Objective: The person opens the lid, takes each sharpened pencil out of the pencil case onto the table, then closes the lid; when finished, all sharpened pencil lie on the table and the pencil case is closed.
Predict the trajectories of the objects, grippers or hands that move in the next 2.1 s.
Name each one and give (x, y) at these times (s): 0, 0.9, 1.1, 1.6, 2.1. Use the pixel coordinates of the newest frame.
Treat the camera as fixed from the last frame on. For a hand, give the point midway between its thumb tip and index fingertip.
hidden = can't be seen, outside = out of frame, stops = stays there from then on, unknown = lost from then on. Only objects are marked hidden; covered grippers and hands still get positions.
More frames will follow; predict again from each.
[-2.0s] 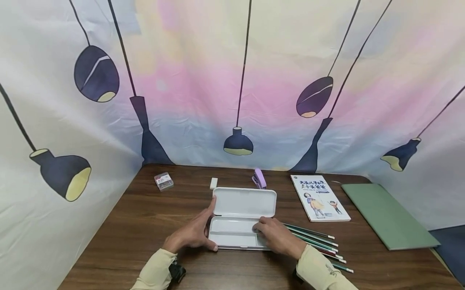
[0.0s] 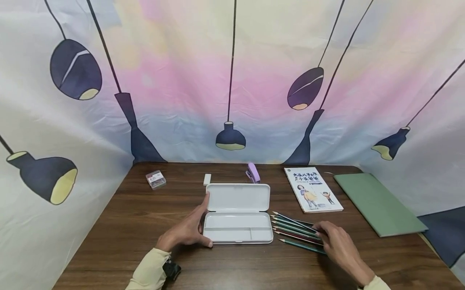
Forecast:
white pencil case with hinged lid: (238, 213) (238, 213) (238, 213) (238, 214) (233, 227)
dark blue sharpened pencil: (297, 223) (305, 246) (299, 245) (299, 245) hidden
right hand: (310, 233) (318, 261) (307, 247) (263, 186) (248, 224)

